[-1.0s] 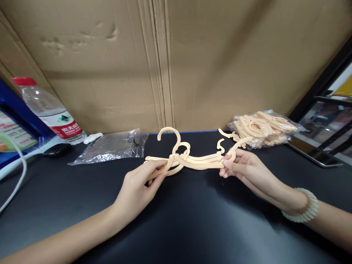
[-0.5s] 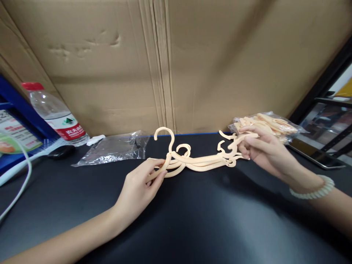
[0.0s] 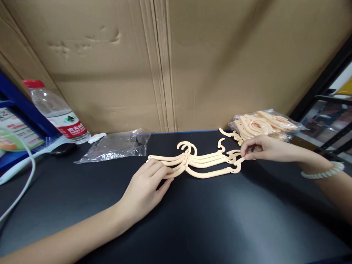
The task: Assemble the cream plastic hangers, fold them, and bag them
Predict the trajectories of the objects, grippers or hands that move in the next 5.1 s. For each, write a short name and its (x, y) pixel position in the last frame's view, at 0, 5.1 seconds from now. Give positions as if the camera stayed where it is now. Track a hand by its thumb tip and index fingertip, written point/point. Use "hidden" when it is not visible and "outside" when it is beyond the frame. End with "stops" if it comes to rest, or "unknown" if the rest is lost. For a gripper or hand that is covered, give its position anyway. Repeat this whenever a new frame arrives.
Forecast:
cream plastic hanger: (185, 166) (185, 147)

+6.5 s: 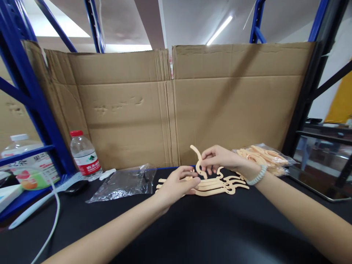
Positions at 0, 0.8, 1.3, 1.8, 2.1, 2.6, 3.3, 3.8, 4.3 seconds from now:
cream plastic hanger: (196, 191) (188, 188) (207, 194) (207, 196) (205, 200) (202, 198) (203, 203) (200, 204) (198, 207)
cream hanger end piece: (198, 161) (147, 185) (151, 194) (155, 198) (155, 199) (151, 201) (155, 198) (147, 212) (143, 215)
left hand: (202, 179)/(198, 172) (163, 193)/(160, 191) (168, 202)/(164, 205) (170, 212)/(167, 214) (171, 215)/(166, 217) (170, 209)/(165, 214) outside (177, 238)/(185, 216) (177, 235)/(185, 214)
right hand: (200, 165)/(201, 168) (194, 189)/(198, 191) (210, 197)/(209, 197) (214, 198)/(213, 201) (213, 202)/(210, 205) (209, 202)/(211, 202) (203, 200)/(202, 178) (205, 195)/(202, 183) unknown

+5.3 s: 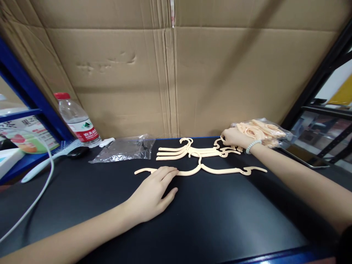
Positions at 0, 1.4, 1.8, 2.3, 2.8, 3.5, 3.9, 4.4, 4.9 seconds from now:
cream plastic hanger: (188, 151) (188, 151) (189, 150) (204, 129) (216, 150) (216, 154) (213, 155) (208, 151) (216, 155)
cream hanger end piece: hidden (158, 162) (156, 162) (150, 163) stops
left hand: (175, 188)/(182, 174) (172, 166)/(171, 171) (172, 165)/(171, 166) (170, 166)/(166, 167) (167, 164)/(164, 167) (168, 169)/(166, 173) (167, 168)/(160, 171) (169, 170)/(161, 174) (167, 172)/(158, 173)
right hand: (226, 140)/(226, 142) (198, 152)/(197, 152) (203, 153)/(205, 154) (219, 139)/(213, 139) (226, 154)/(221, 151) (226, 157)/(220, 155) (225, 159)/(219, 157) (225, 160)/(219, 158) (228, 159)/(223, 157)

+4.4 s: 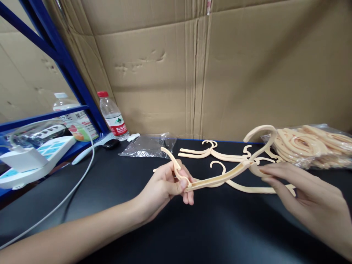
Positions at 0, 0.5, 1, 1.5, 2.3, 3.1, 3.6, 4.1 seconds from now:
cream plastic hanger: (247, 163) (261, 171) (248, 170) (247, 145) (221, 171) (229, 169) (226, 170) (226, 170)
cream hanger end piece: (175, 165) (175, 163) (169, 160) (170, 149) (169, 170) (173, 159) stops
left hand: (196, 179)/(186, 180) (195, 181)/(183, 179) (187, 173)/(177, 171) (196, 187)/(186, 184) (209, 243)/(216, 204) (201, 209)/(215, 193) (200, 198)/(210, 191) (197, 197)/(207, 195)
right hand: (270, 177)/(262, 173) (276, 176)/(269, 174) (275, 184)/(265, 180) (270, 173)/(263, 163) (248, 185)/(239, 184) (259, 176)/(248, 178) (288, 145)/(277, 145) (279, 148)/(275, 149)

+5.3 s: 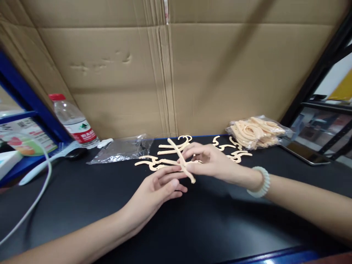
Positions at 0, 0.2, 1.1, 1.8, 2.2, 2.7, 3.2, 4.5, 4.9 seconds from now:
cream plastic hanger: (186, 146) (186, 146) (189, 132) (210, 152) (215, 156) (217, 164) (213, 169) (203, 164) (197, 165)
cream hanger end piece: (181, 161) (169, 171) (149, 159) (150, 163) (154, 166) (156, 171) (151, 171) (145, 183) (145, 167)
left hand: (181, 179)/(185, 172) (176, 177)/(176, 178) (161, 165)/(158, 165) (164, 167)/(161, 172) (168, 173)/(164, 178) (170, 182)/(162, 182) (169, 178)/(160, 181) (190, 243)/(203, 226) (189, 238)/(194, 194)
right hand: (184, 167)/(181, 165) (171, 174)/(166, 165) (189, 134)/(191, 135) (211, 154)/(208, 155) (216, 158)/(212, 157) (219, 168)/(214, 165) (215, 173)/(212, 171) (203, 164)/(206, 159) (199, 167)/(198, 162)

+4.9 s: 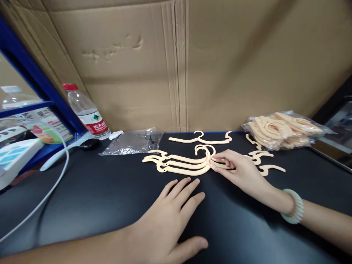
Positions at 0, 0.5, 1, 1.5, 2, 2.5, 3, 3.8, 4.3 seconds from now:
cream hanger end piece: (252, 141) (252, 141) (252, 141) (246, 139) (239, 137) (237, 136) (234, 132) (165, 159) (165, 165)
left hand: (204, 245)/(208, 196) (197, 216)/(205, 184) (196, 208)/(206, 189) (195, 206)/(206, 189) (194, 207)/(205, 190) (194, 207)/(204, 197) (193, 208)/(204, 198) (181, 163)/(181, 169) (177, 162)/(174, 172)
right hand: (214, 165)/(212, 160) (217, 163)/(213, 165) (254, 130)/(248, 134) (249, 136)/(248, 138) (232, 138)/(236, 138) (240, 136)/(240, 137) (242, 134)/(239, 137) (199, 142)/(193, 141) (196, 136)/(198, 138)

